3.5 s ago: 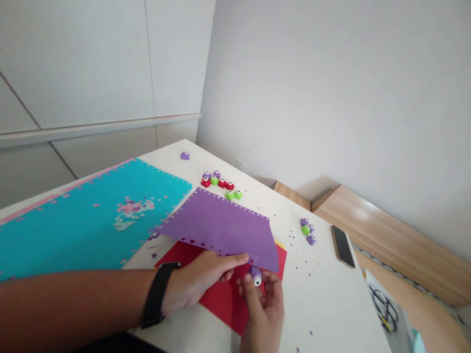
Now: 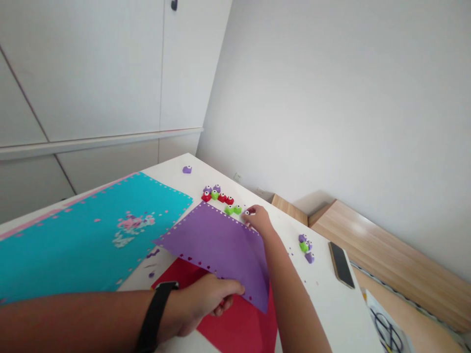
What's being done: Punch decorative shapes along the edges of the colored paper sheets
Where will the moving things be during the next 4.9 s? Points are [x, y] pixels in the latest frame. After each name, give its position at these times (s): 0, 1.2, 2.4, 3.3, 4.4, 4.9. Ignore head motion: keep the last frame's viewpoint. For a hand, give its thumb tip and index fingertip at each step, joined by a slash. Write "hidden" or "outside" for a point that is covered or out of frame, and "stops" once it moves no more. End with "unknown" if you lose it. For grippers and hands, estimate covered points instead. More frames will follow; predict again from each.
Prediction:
purple craft punch: [310, 257] [299, 276] [263, 305] stops
right hand: [244, 210]/[246, 213] [294, 277]/[299, 273] [252, 305]/[265, 307] stops

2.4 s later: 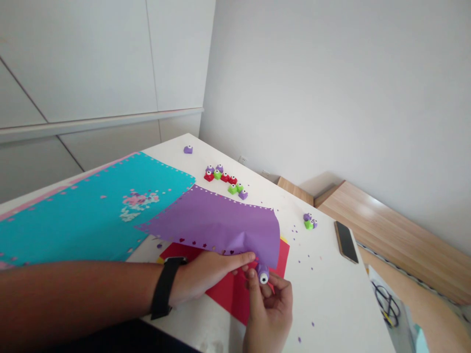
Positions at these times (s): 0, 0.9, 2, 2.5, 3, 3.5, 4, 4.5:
right hand: [254, 274]/[267, 277] [252, 274]/[266, 277] [253, 274]/[265, 278] [254, 274]/[267, 279] [254, 274]/[267, 279] [267, 274]/[270, 271] [264, 273]/[261, 269] [263, 273]/[259, 274]

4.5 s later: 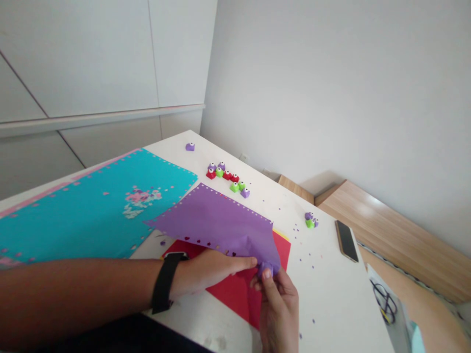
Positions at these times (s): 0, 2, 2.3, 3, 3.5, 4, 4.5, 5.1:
purple craft punch: [266, 271] [251, 191] stops
green craft punch: [310, 224] [309, 222] [313, 222] [268, 284] [264, 283] [266, 279] [263, 277] [262, 278]
left hand: [261, 258]/[263, 260] [257, 254]/[242, 274] [256, 254]/[245, 262] [257, 254]/[244, 270] [260, 259]/[239, 275] stops
right hand: [266, 271]/[262, 272] [310, 221]/[311, 220] [309, 222]/[312, 218] [263, 283]/[269, 277] [274, 284]/[268, 274] [266, 286]/[270, 272] [260, 283]/[267, 274] [261, 282]/[267, 272]

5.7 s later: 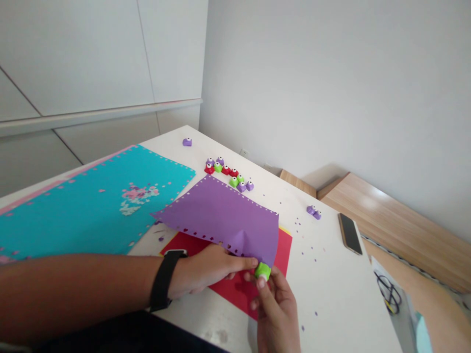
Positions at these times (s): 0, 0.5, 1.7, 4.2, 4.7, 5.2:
purple paper sheet: [224, 215] [224, 215] [221, 209] hidden hidden [299, 273]
green craft punch: [263, 272] [264, 271] [298, 261] hidden hidden [232, 179]
left hand: [259, 261]/[235, 275] [258, 261]/[234, 275] [257, 246]/[233, 265] [260, 196]/[263, 193] [241, 189]/[241, 189] [263, 241]/[263, 256]
right hand: [260, 277]/[263, 268] [262, 278]/[261, 265] [302, 263]/[301, 254] unknown

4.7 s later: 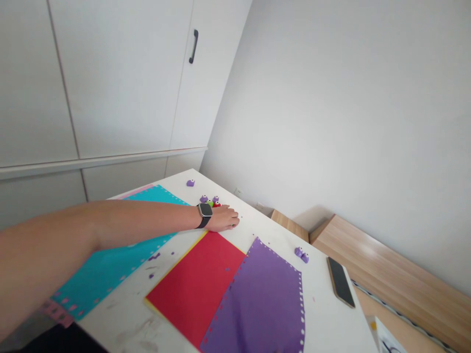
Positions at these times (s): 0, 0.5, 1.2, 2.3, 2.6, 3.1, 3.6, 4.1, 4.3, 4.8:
purple paper sheet: hidden [281, 311] [252, 232] [241, 228] stops
purple craft punch: [305, 258] [305, 258] [305, 258] [232, 279] [238, 269] [237, 269] [238, 266] stops
left hand: [234, 228]/[234, 228] [249, 274]/[248, 293] [239, 238]/[237, 217] [236, 243]/[234, 236] [238, 245]/[235, 237] [236, 258]/[234, 246] [236, 256]/[236, 256] [237, 254]/[229, 256] [237, 257]/[231, 258] [236, 256]/[231, 263]

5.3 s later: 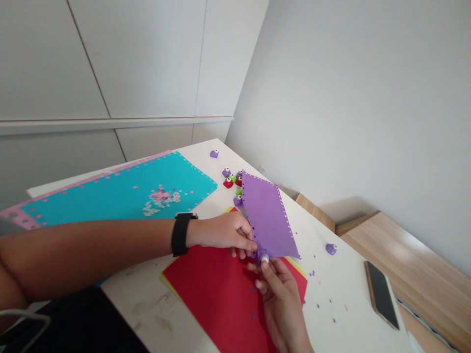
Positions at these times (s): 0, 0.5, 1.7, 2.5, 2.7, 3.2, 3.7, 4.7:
purple paper sheet: [269, 217] [267, 215] [260, 234] [243, 226] [259, 236] [265, 228] [268, 222] [264, 218]
purple craft punch: [263, 256] [264, 257] [306, 204] [245, 175] [245, 175] hidden hidden hidden
purple craft punch: [331, 249] [331, 249] [331, 249] [331, 249] [331, 249] [340, 249] [290, 272] [267, 269]
left hand: [263, 249]/[251, 255] [263, 252]/[251, 258] [247, 293]/[259, 287] [240, 305]/[238, 297] [242, 296]/[248, 293] [261, 268]/[260, 274] [264, 261]/[262, 258] [265, 255]/[266, 244]
right hand: [264, 262]/[262, 255] [265, 259]/[261, 257] [307, 201]/[306, 202] [244, 170]/[248, 170] [289, 180]/[292, 179] [332, 242]/[334, 246] [283, 275]/[286, 275] [258, 278]/[266, 277]

